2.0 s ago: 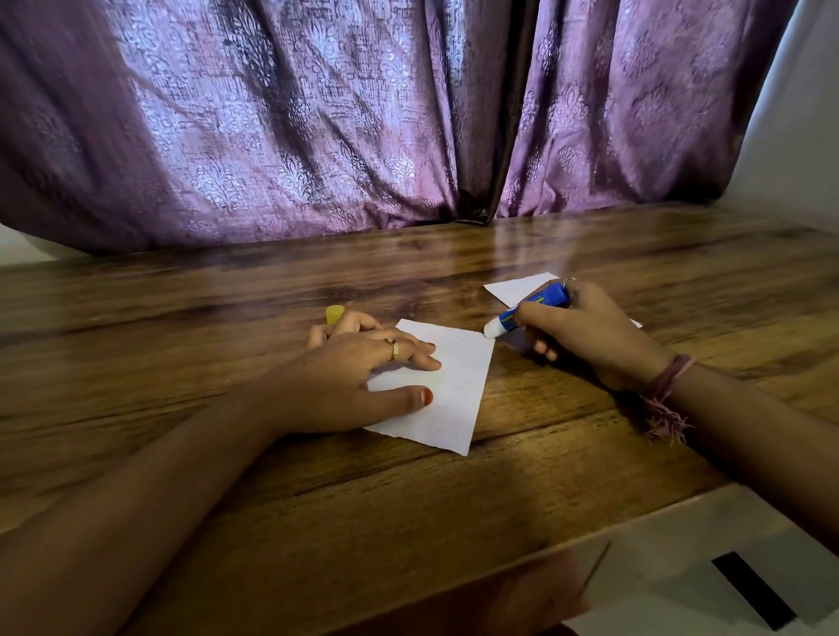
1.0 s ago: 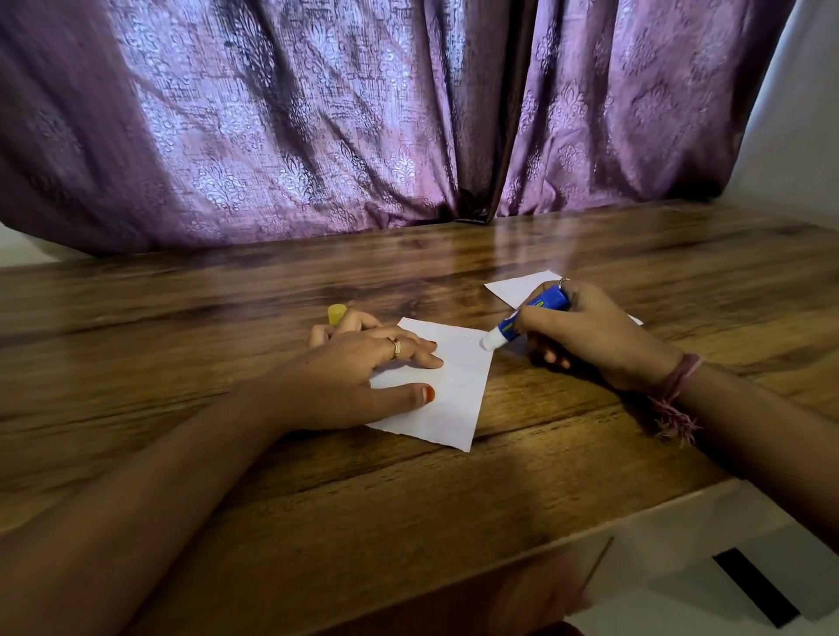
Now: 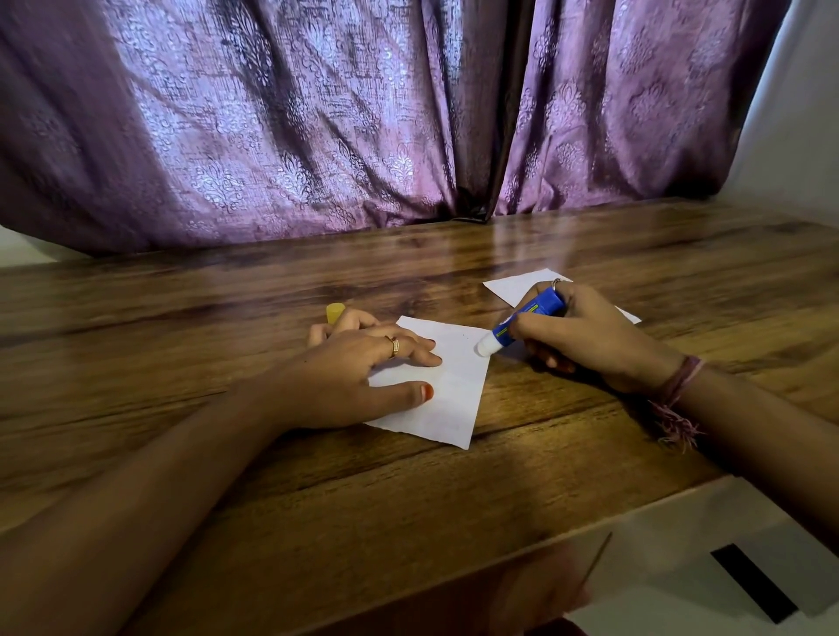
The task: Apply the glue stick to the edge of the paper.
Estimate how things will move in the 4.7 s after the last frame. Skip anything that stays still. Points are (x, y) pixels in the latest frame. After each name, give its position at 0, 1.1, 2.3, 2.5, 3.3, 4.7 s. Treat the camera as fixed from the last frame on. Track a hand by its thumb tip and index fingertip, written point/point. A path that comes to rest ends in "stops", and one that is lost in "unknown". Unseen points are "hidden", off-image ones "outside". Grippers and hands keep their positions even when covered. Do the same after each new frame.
blue glue stick: (522, 321) (519, 328) (517, 334) (517, 342) (513, 359) (524, 346)
right hand: (508, 325)/(512, 329) (505, 335)/(510, 337) (506, 342)/(510, 341) (504, 348)/(506, 349) (506, 365)/(498, 362) (509, 352)/(508, 354)

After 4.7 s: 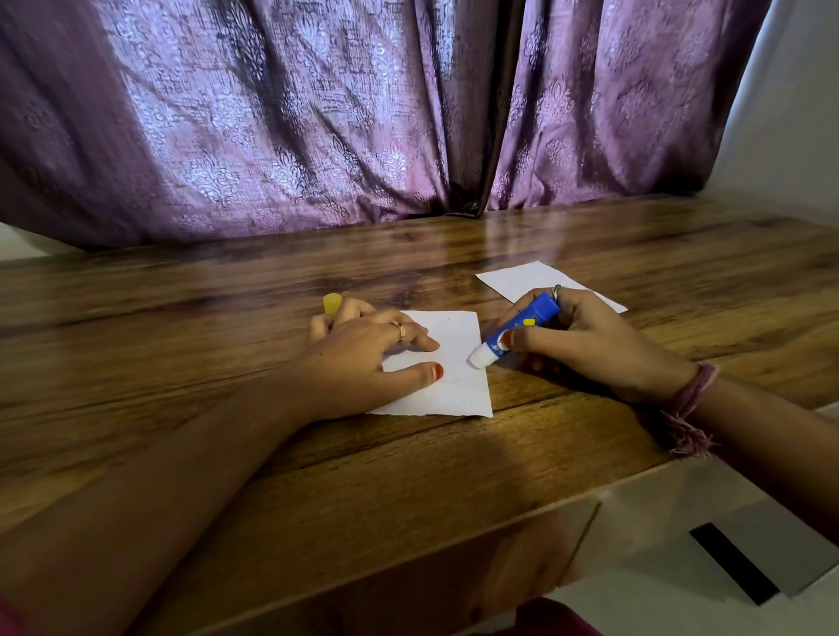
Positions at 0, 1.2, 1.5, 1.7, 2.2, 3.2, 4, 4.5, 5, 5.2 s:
blue glue stick: (515, 330) (519, 352) (520, 357) (519, 356) (521, 358) (556, 307) (556, 312) (552, 313) stops
white paper sheet: (431, 359) (431, 359) (431, 359) (431, 359) (431, 359) (444, 366) (453, 369) stops
left hand: (442, 367)/(445, 345) (442, 366)/(442, 345) (442, 368)/(442, 345) (443, 368)/(442, 345) (444, 366)/(442, 343) (445, 366)/(445, 342) (453, 369)/(472, 347) (456, 365)/(466, 355) stops
right hand: (501, 337)/(500, 339) (501, 363)/(500, 351) (502, 371)/(500, 356) (502, 368)/(499, 354) (509, 369)/(500, 356) (547, 310)/(539, 306) (542, 315)/(541, 326) (536, 320)/(537, 326) stops

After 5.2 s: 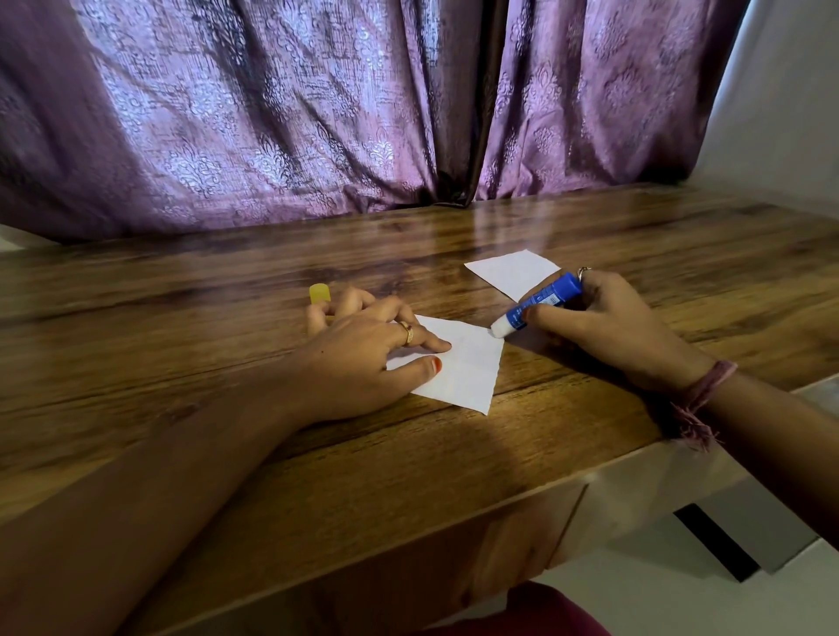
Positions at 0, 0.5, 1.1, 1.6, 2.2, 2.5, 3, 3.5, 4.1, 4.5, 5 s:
blue glue stick: (536, 304) (534, 310) (532, 320) (531, 326) (526, 334) (525, 342) (523, 351) (523, 357) (522, 357) (527, 337) (538, 299)
left hand: (446, 353)/(455, 343) (444, 353)/(456, 342) (442, 353)/(456, 342) (444, 355)/(455, 343) (444, 354)/(455, 342) (443, 354)/(455, 342) (445, 353)/(455, 340) (444, 355)/(455, 341) (443, 352)/(453, 339) (443, 353)/(453, 340) (436, 328)/(439, 326)
right hand: (524, 311)/(524, 314) (523, 318)/(518, 311) (522, 327)/(513, 322) (521, 335)/(512, 331) (519, 342)/(509, 334) (517, 351)/(505, 338) (517, 360)/(503, 347) (515, 366)/(501, 350) (515, 368)/(500, 352) (522, 351)/(506, 335) (526, 313)/(521, 299)

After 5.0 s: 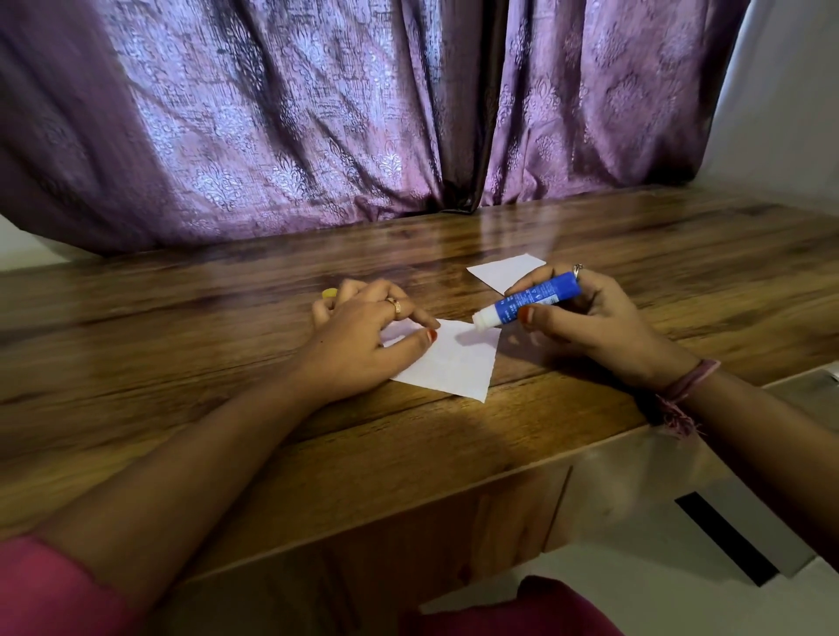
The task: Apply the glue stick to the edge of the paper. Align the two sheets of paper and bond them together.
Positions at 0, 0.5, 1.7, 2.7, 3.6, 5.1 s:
blue glue stick: (527, 300) (517, 292) (306, 266) (300, 293) (298, 284) (298, 284)
white paper sheet: (511, 271) (511, 271) (511, 271) (511, 271) (511, 271) (531, 271)
left hand: (437, 328)/(440, 326) (422, 296)/(418, 280) (320, 269)/(304, 254) (323, 296)/(261, 274) (394, 320)/(414, 319) (357, 320)/(382, 338)
right hand: (517, 313)/(512, 300) (523, 311)/(517, 290) (486, 264)/(482, 272) (521, 259)/(515, 259) (517, 261)/(527, 251) (523, 291)/(534, 255)

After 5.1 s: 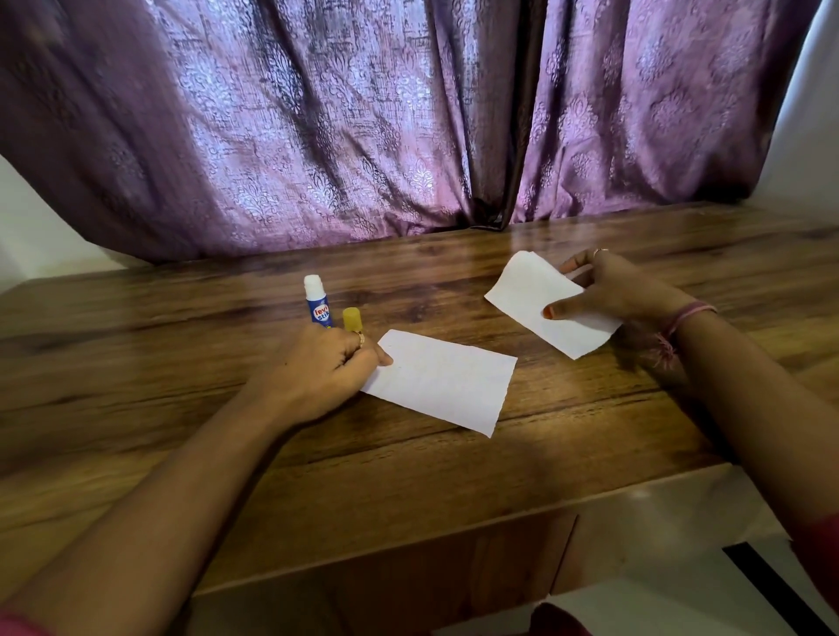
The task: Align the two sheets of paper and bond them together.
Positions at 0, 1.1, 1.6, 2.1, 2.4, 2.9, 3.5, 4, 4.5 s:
white paper sheet: (442, 379) (464, 402) stops
white paper sheet: (549, 303) (536, 262) (465, 292) (406, 342) (386, 348) (365, 366) (352, 373) stops
left hand: (369, 345)/(395, 362) (388, 322)/(400, 316) (377, 362)/(385, 351) (377, 368)/(388, 354) (378, 370)/(392, 360) (381, 377)/(394, 362) (378, 386)/(389, 357) (378, 384)/(391, 361) (379, 387)/(395, 363)
right hand: (546, 318)/(560, 281) (553, 249)/(563, 202) (508, 300)/(487, 283) (477, 345)/(452, 331) (460, 346)/(432, 338) (447, 374)/(420, 366) (436, 380)/(413, 371) (434, 385)/(415, 376) (432, 386)/(413, 376)

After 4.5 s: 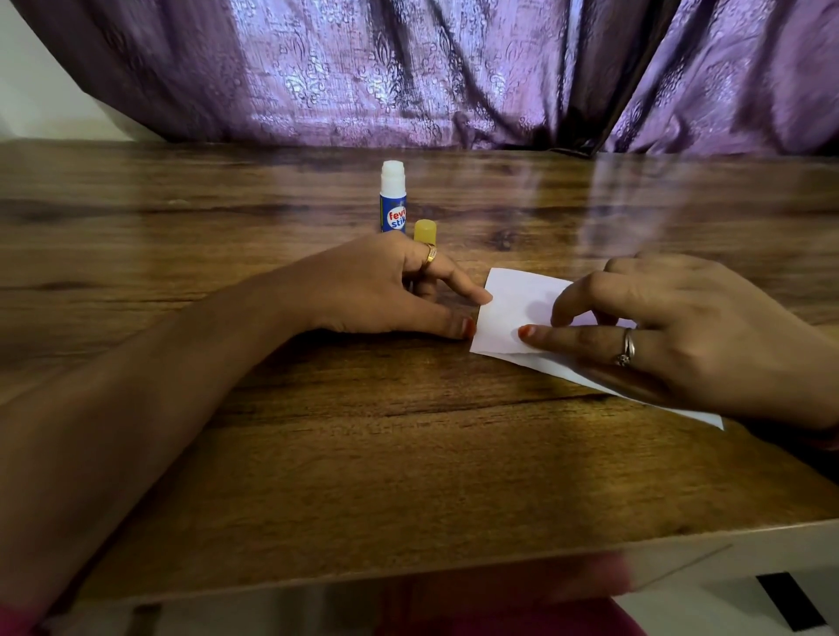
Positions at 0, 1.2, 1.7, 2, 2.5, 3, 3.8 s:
white paper sheet: (536, 307) (536, 308) (535, 307) (534, 307) (532, 306) (549, 322) (531, 311)
left hand: (476, 327)/(494, 299) (482, 338)/(499, 310) (474, 333)/(494, 288) (466, 332)/(485, 284) (472, 336)/(483, 283) (478, 316)/(463, 280) (482, 322)/(456, 286)

